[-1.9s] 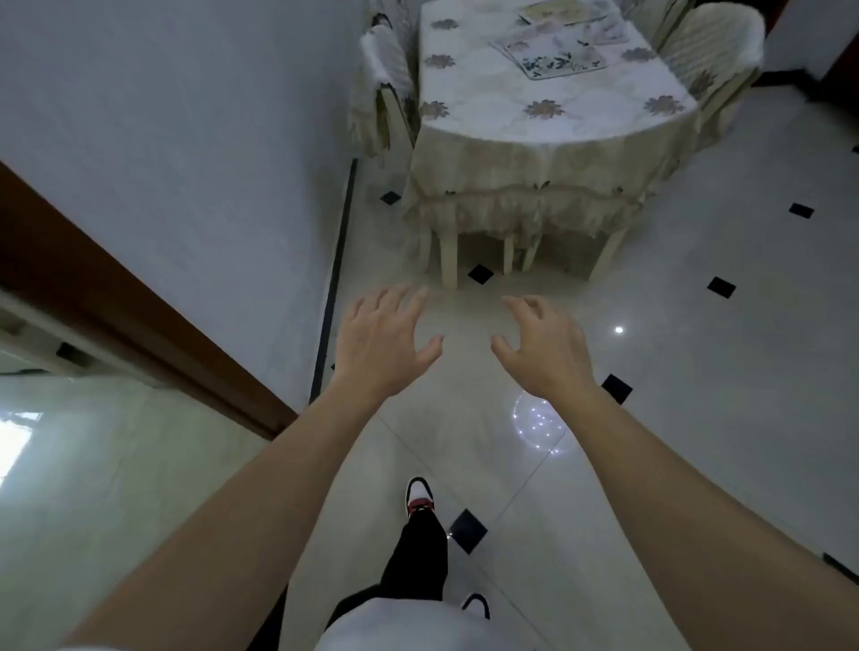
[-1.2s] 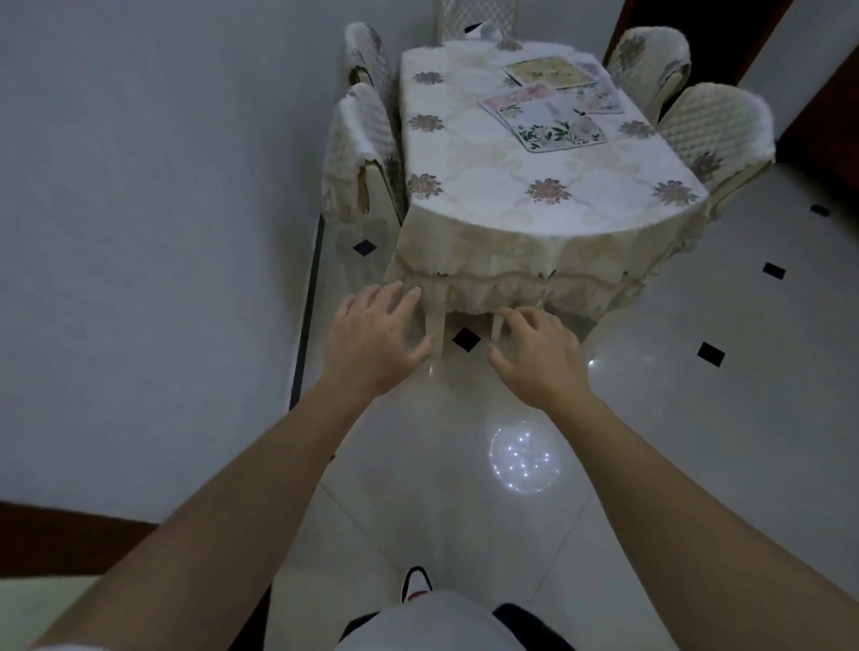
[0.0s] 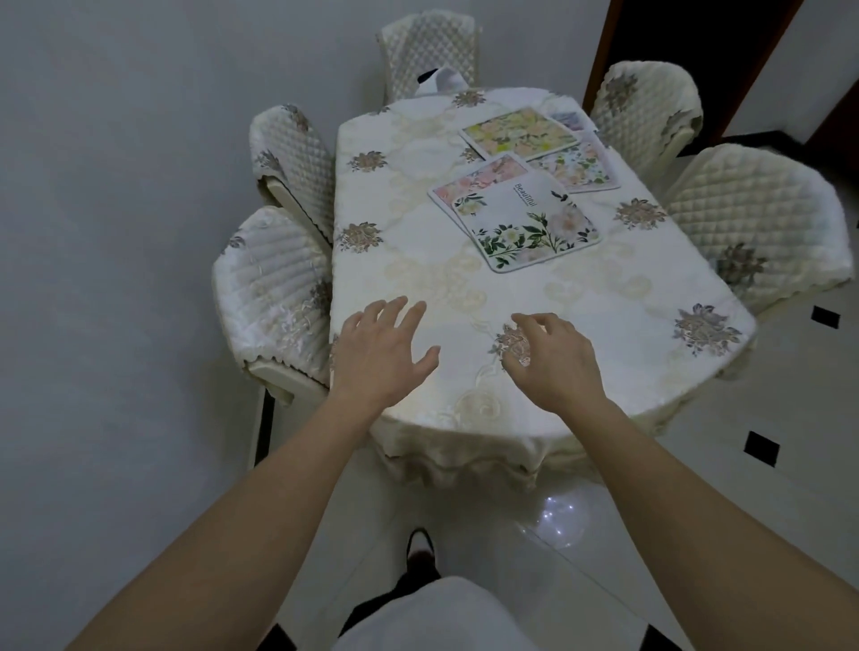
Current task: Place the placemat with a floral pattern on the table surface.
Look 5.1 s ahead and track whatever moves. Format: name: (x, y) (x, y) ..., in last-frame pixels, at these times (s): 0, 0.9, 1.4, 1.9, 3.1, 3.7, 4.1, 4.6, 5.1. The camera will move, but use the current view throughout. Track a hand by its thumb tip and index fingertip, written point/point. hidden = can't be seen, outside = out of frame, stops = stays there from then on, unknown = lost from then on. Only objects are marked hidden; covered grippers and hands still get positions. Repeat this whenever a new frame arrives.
white floral placemat with 'Beautiful' text: (525, 220) (525, 220) (525, 220) (517, 216) (480, 206) (423, 250) (398, 265) (400, 273) (394, 278)
left hand: (434, 347)/(416, 305) (475, 220)/(464, 205) (493, 221)/(474, 217) (491, 224)/(469, 224) (419, 202)/(416, 215) (361, 245)/(361, 259) (342, 267)/(348, 275) (345, 279)/(348, 289) (340, 286)/(343, 293)
right hand: (511, 353)/(518, 320) (539, 229)/(549, 213) (565, 215)/(571, 208) (568, 207)/(576, 207) (538, 191)/(540, 202) (478, 233)/(481, 244) (455, 255)/(459, 264) (458, 264)/(462, 275) (454, 271)/(459, 283)

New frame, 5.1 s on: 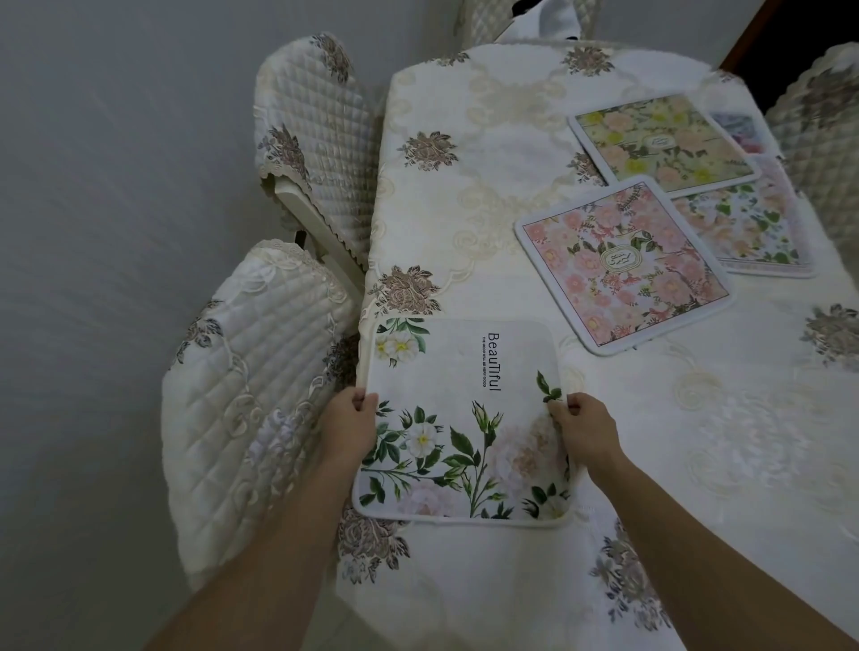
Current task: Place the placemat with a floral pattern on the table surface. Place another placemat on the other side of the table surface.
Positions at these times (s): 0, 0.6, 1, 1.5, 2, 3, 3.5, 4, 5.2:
white floral placemat with 'Beautiful' text: (460, 416) (460, 418) (461, 417) (530, 384) stops
left hand: (371, 394)/(373, 403) (366, 402)/(362, 401) (384, 403)/(375, 376) (434, 411)/(418, 366) (441, 400)/(421, 353) outside outside outside outside
right hand: (552, 402)/(555, 419) (551, 405)/(552, 422) (545, 397)/(559, 382) (467, 414)/(492, 371) (496, 400)/(519, 357) outside outside outside outside

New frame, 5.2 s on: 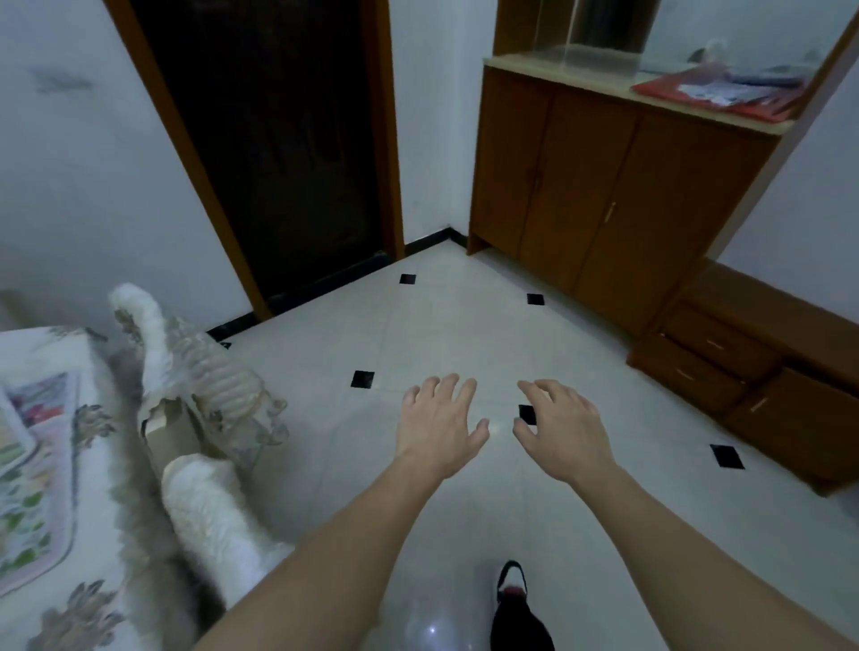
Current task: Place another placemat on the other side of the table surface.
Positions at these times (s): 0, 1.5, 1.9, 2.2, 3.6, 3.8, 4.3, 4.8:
left hand: (484, 420)/(467, 384) outside outside outside outside outside outside outside
right hand: (517, 419)/(523, 385) (6, 436)/outside outside outside outside outside outside outside

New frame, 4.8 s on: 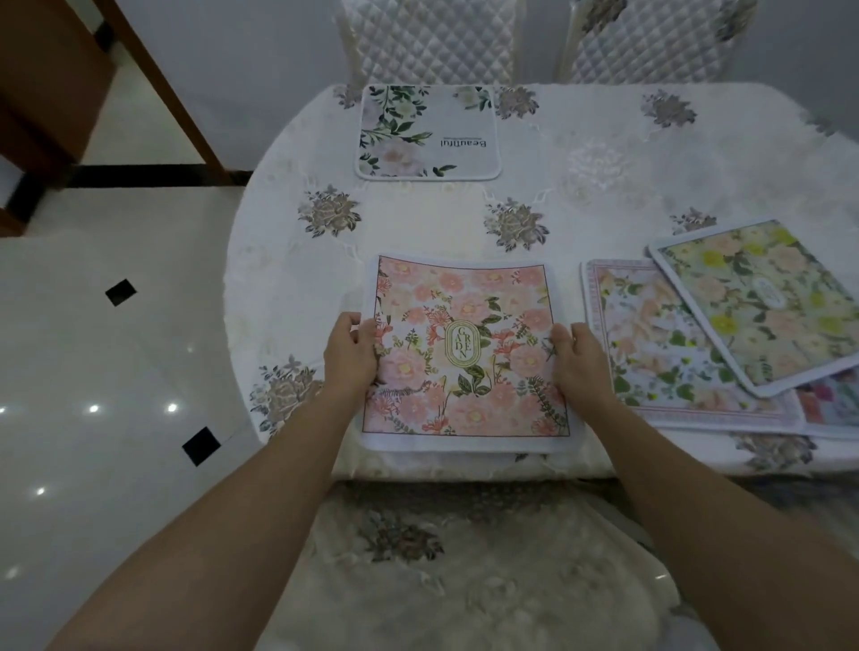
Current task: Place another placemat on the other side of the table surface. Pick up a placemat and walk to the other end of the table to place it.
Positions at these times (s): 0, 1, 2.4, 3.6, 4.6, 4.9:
pink floral placemat: (462, 346) (450, 365) (471, 362) stops
left hand: (368, 319)/(370, 331) (361, 350)/(365, 356) (423, 371)/(410, 329) (778, 484)/(775, 391) outside outside
right hand: (559, 327)/(559, 351) (538, 354)/(545, 380) (474, 374)/(499, 334) outside outside outside

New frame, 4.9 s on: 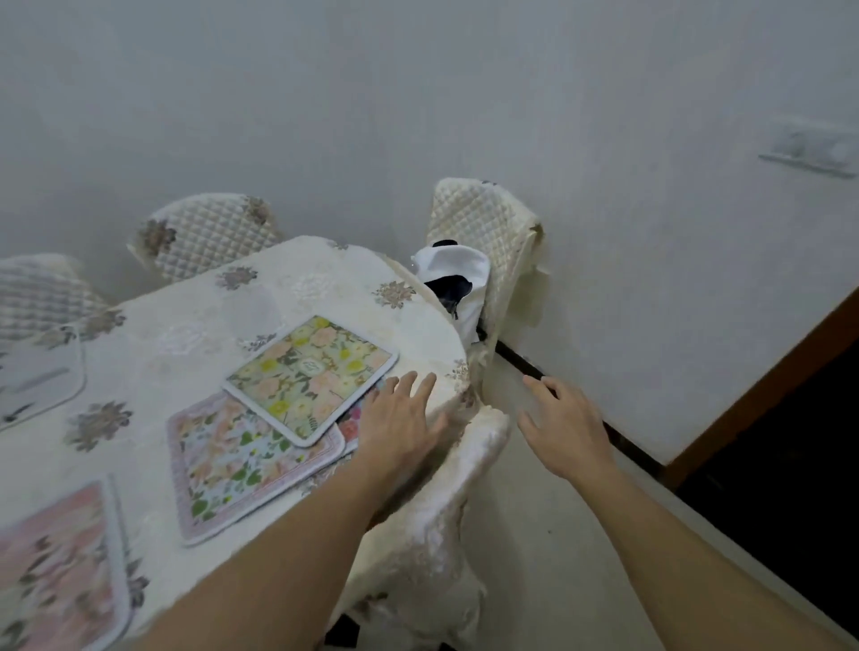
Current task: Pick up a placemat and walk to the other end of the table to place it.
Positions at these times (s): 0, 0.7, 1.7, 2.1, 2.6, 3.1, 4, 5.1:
yellow-green floral placemat: (311, 370) (311, 370) (311, 371) (308, 357) (325, 321) (309, 328) outside hidden
left hand: (449, 406)/(431, 372) (301, 373)/(278, 365) (268, 391)/(242, 402) (246, 368)/(245, 377) (254, 324)/(257, 342) (229, 337)/(234, 356) unknown
right hand: (523, 412)/(531, 380) (373, 328)/(374, 308) (340, 337)/(353, 329) (341, 318)/(351, 323) (366, 278)/(371, 286) (353, 282)/(362, 294) outside unknown

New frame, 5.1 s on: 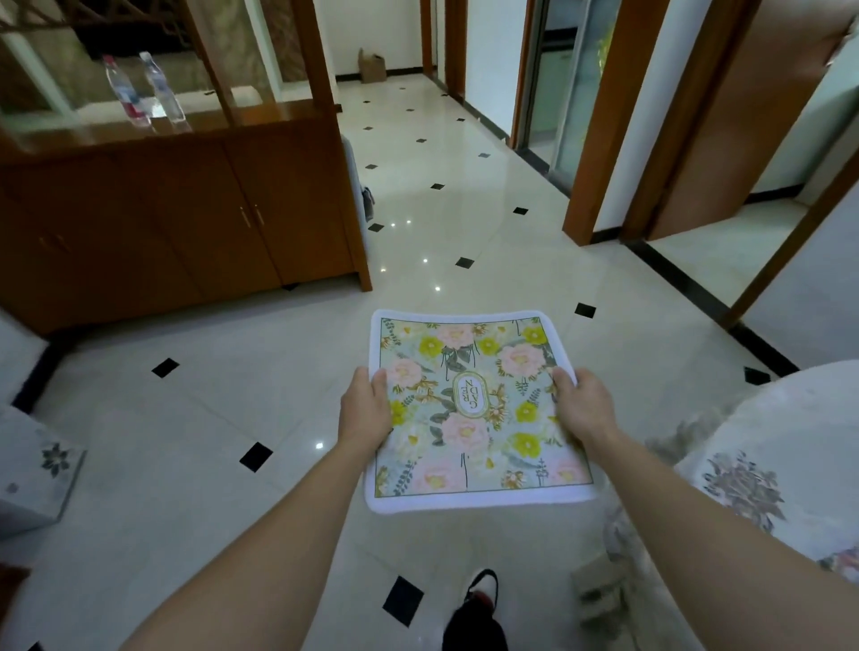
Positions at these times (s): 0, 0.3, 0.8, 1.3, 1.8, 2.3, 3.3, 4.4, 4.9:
yellow-green floral placemat: (470, 397) (500, 313) (578, 253) (630, 197) (708, 185) (832, 176) outside outside outside
left hand: (379, 371)/(379, 390) (432, 281)/(430, 297) (523, 223)/(520, 239) (593, 168)/(586, 180) (677, 152)/(667, 165) (803, 142)/(790, 153) outside outside outside
right hand: (558, 369)/(555, 388) (573, 301)/(567, 319) (648, 251)/(642, 267) (692, 201)/(684, 216) (771, 194)/(759, 209) outside outside outside outside

